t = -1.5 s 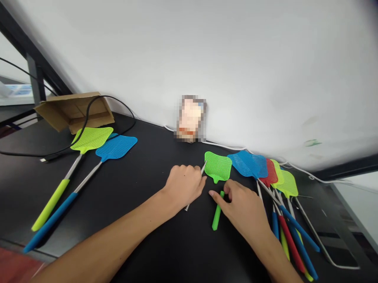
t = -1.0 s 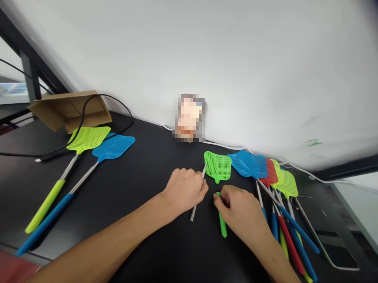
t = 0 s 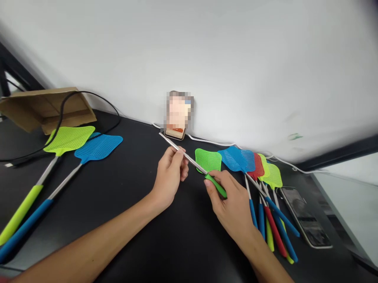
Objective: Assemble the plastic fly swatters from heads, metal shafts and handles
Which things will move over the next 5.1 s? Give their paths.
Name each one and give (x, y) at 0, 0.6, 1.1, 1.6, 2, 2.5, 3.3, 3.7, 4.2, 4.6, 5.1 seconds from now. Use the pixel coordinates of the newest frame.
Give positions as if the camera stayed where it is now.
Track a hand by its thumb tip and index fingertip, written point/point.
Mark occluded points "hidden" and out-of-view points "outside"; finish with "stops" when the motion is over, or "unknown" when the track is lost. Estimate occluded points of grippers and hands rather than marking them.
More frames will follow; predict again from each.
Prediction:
green swatter handle: (216, 186) (217, 186) (218, 186) (219, 187) (218, 185) (216, 188) (212, 198) (179, 209) (180, 221) (172, 229) (171, 222)
telescopic metal shaft: (183, 153) (184, 154) (185, 154) (187, 155) (193, 159) (191, 162) (192, 164) (193, 168) (211, 189) (254, 190) (242, 183)
left hand: (184, 149)/(185, 154) (186, 151)/(187, 155) (185, 151)/(187, 154) (188, 151)/(190, 155) (204, 164)/(203, 171) (193, 152)/(194, 161) (197, 156)/(196, 167) (198, 158)/(198, 180) (218, 182)/(210, 200) (228, 200)/(209, 216) (223, 196)/(207, 209)
right hand: (209, 182)/(206, 177) (211, 181)/(206, 177) (210, 183)/(207, 178) (210, 184)/(212, 177) (211, 183)/(211, 179) (210, 186)/(206, 182) (207, 182)/(201, 189) (198, 190)/(199, 201) (222, 174)/(217, 182) (300, 165)/(298, 170) (272, 162)/(269, 170)

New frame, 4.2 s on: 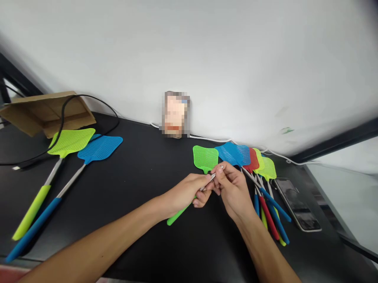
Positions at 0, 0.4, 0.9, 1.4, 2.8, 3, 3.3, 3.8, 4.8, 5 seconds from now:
green swatter head: (206, 158) (206, 158) (206, 158) (206, 158) (206, 158) (206, 158) (207, 156) (214, 154) (227, 144) (225, 147)
green swatter handle: (180, 211) (173, 219) (172, 214) (177, 212) (183, 211) (181, 201) (180, 200) (178, 208) (175, 216) (176, 218)
telescopic metal shaft: (208, 182) (247, 181) (236, 175) (212, 178) (206, 175) (196, 168) (196, 166) (197, 176) (202, 182) (199, 186)
left hand: (214, 175)/(207, 191) (222, 190)/(207, 206) (219, 187)/(205, 200) (215, 175)/(205, 192) (208, 171)/(208, 182) (201, 164)/(204, 170) (201, 163)/(204, 167) (203, 169)/(206, 172) (210, 171)/(214, 182) (210, 172)/(212, 183)
right hand: (217, 168)/(213, 175) (289, 156)/(288, 162) (263, 155)/(261, 163) (226, 162)/(222, 167) (217, 163)/(212, 174) (223, 160)/(219, 167) (206, 158)/(219, 160) (221, 156)/(227, 165) (221, 158)/(225, 167) (218, 159)/(220, 168)

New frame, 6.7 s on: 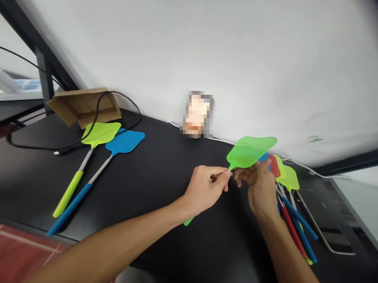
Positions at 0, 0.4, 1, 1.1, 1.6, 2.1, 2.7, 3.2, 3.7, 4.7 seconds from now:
green swatter head: (250, 152) (241, 148) (245, 152) (244, 152) (236, 144) (229, 137) (258, 157) (258, 162) stops
green swatter handle: (189, 221) (193, 215) (195, 223) (194, 221) (199, 212) (252, 197) hidden hidden (296, 219) (296, 219)
telescopic metal shaft: (226, 172) (224, 171) (225, 174) (224, 174) (220, 173) (242, 174) (272, 181) (275, 185) (277, 190) (277, 190)
blue swatter head: (126, 141) (126, 141) (126, 141) (126, 141) (126, 141) (126, 141) (126, 141) (126, 141) (123, 146) (228, 121)
blue swatter handle: (70, 209) (70, 209) (70, 209) (70, 209) (70, 209) (70, 209) (70, 209) hidden hidden (229, 188)
telescopic metal shaft: (101, 169) (101, 169) (101, 169) (101, 169) (101, 169) (101, 169) (101, 169) (101, 169) (106, 170) (230, 152)
left hand: (231, 173)/(227, 190) (234, 172)/(233, 183) (231, 174)/(233, 189) (229, 174)/(233, 186) (228, 166)/(230, 175) (231, 169)/(236, 175) (228, 179)/(235, 188) (110, 185)/(108, 176) (102, 177)/(99, 182) (235, 155)/(232, 163)
right hand: (260, 159)/(239, 167) (247, 161)/(241, 173) (256, 158)/(242, 165) (258, 158)/(247, 164) (241, 160)/(231, 172) (244, 184)/(241, 185) (279, 193)/(283, 200) (276, 188)/(285, 191) (218, 167)/(216, 168) (231, 167)/(223, 164)

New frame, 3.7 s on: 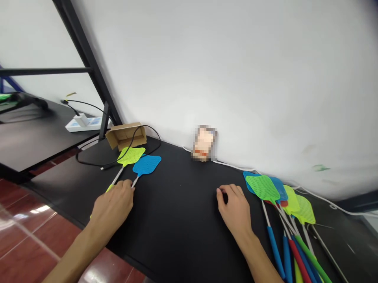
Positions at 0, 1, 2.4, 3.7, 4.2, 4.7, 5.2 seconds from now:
blue swatter head: (147, 164) (231, 147) (243, 157) (240, 160) (239, 151) (241, 157) (237, 152)
blue swatter handle: hidden (231, 208) (226, 219) (225, 223) (230, 199) (227, 209) (260, 236)
telescopic metal shaft: (135, 182) (232, 175) (233, 182) (230, 185) (231, 176) (232, 185) (229, 193)
left hand: (132, 188)/(128, 192) (236, 178)/(235, 185) (238, 180)/(238, 192) (236, 177)/(237, 189) (236, 177)/(237, 187) (238, 182)/(239, 193) (236, 180)/(243, 183)
right hand: (222, 188)/(221, 189) (233, 189)/(228, 186) (227, 193)/(224, 194) (225, 198)/(220, 208) (231, 192)/(225, 197) (231, 202)/(223, 208) (254, 231)/(258, 230)

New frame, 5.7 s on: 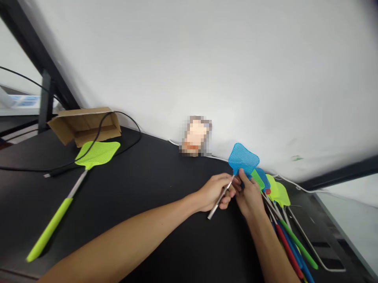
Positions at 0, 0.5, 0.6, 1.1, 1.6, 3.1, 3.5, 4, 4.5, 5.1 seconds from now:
blue swatter head: (243, 159) (241, 162) (253, 160) (224, 175) (217, 171) stops
blue swatter handle: (260, 206) (247, 181) (246, 183) (243, 192) hidden (225, 185) (225, 185) (226, 186) (224, 189) (213, 211)
telescopic metal shaft: (221, 197) (221, 203) (224, 207) (216, 190) (207, 191) (195, 163) (197, 163) (200, 162) (204, 167) (213, 171)
left hand: (234, 178)/(235, 184) (237, 180)/(235, 188) (238, 183)/(235, 192) (220, 166)/(218, 170) (214, 181)/(213, 167) (195, 156)/(191, 161) (196, 156)/(193, 162) (204, 157)/(201, 163) (215, 169)/(213, 174) (217, 172)/(214, 185)
right hand: (239, 169)/(240, 181) (245, 172)/(242, 185) (261, 170)/(256, 183) (233, 177)/(233, 184) (228, 188)/(232, 187) (223, 187)/(219, 180) (224, 186)/(220, 180) (226, 188)/(224, 184) (222, 189)/(219, 188) (215, 190)/(207, 203)

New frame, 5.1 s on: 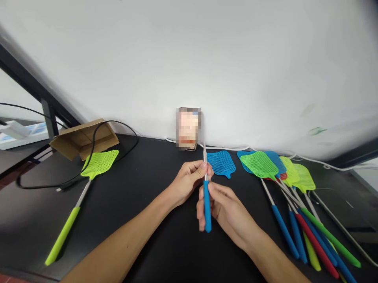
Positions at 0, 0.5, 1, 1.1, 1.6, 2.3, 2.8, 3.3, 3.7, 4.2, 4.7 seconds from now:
blue swatter head: (221, 164) (221, 164) (221, 164) (221, 164) (221, 164) (221, 164) (222, 159) (241, 167) (249, 156) (248, 158) (257, 157)
blue swatter handle: (207, 206) (190, 206) (183, 212) (185, 212) (185, 212) (184, 214) (189, 205) (184, 214) stops
telescopic metal shaft: (206, 162) (218, 178) (254, 177) (258, 179) (224, 178) (216, 179) (204, 171) (209, 181) (219, 187) (219, 185) (219, 184)
left hand: (209, 163)/(209, 177) (220, 175)/(223, 188) (227, 186)/(227, 203) (228, 188)/(227, 205) (221, 177)/(220, 194) (218, 174)/(220, 187) (209, 165)/(213, 166) (215, 170)/(219, 177) (226, 185)/(227, 191) (225, 182)/(226, 188) (224, 181)/(226, 187)
right hand: (208, 182)/(201, 198) (231, 166)/(225, 172) (283, 156)/(281, 161) (293, 154)/(291, 160) (237, 166)/(237, 170) (224, 169)/(220, 177) (213, 164)/(234, 154) (241, 172)/(242, 181) (245, 169)/(248, 181) (242, 172)/(244, 182) (246, 171)/(248, 181)

